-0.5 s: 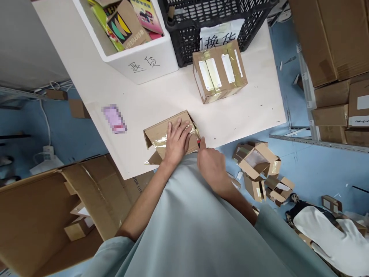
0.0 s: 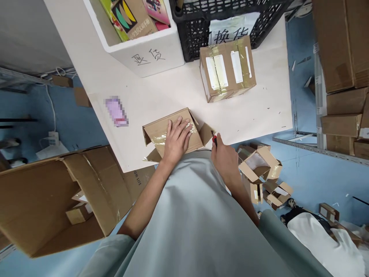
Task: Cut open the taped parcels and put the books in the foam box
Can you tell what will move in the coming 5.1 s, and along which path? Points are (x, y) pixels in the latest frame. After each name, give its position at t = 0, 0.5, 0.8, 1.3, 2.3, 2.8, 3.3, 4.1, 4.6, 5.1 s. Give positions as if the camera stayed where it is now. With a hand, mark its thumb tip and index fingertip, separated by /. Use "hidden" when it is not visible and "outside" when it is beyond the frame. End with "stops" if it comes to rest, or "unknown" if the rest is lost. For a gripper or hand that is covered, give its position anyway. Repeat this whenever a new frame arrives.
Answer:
brown taped cardboard parcel: (172, 136) (171, 137) (172, 141) (141, 145) (156, 134) (129, 138) (159, 132) (169, 138) (176, 138) (177, 135)
red and black utility knife: (214, 140) (226, 123) (224, 123) stops
book in white foam wrap: hidden hidden hidden hidden hidden (177, 129) (177, 129) (177, 129) (183, 129) (184, 125)
left hand: (189, 135)/(193, 126) (167, 144)/(142, 130) (161, 150)/(140, 142) (136, 144)/(132, 137) (154, 125)/(152, 122) (149, 147)/(154, 141) (168, 145)/(173, 135) (150, 147)/(154, 138) (170, 140)/(177, 132) (177, 133)/(177, 134)
right hand: (214, 145)/(218, 135) (223, 125)/(228, 118) (224, 126)/(229, 118) (204, 122)/(208, 121) (202, 122)/(207, 118) (185, 110)/(191, 98) (187, 114)/(188, 98) (200, 137)/(196, 123) (201, 141)/(189, 112) (197, 141)/(190, 109)

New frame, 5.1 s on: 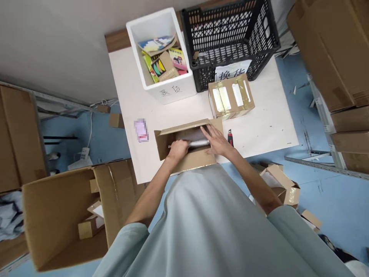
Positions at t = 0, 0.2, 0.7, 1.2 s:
brown taped cardboard parcel: (189, 145) (187, 138) (151, 151) (151, 151)
book in white foam wrap: (195, 139) (191, 137) (162, 136) (153, 145)
left hand: (188, 146)/(189, 148) (178, 144)/(181, 142) (149, 146)/(153, 142) (139, 151)/(152, 146)
right hand: (206, 154)/(200, 126) (205, 147)/(210, 122) (187, 139)/(192, 119) (163, 155)/(171, 134)

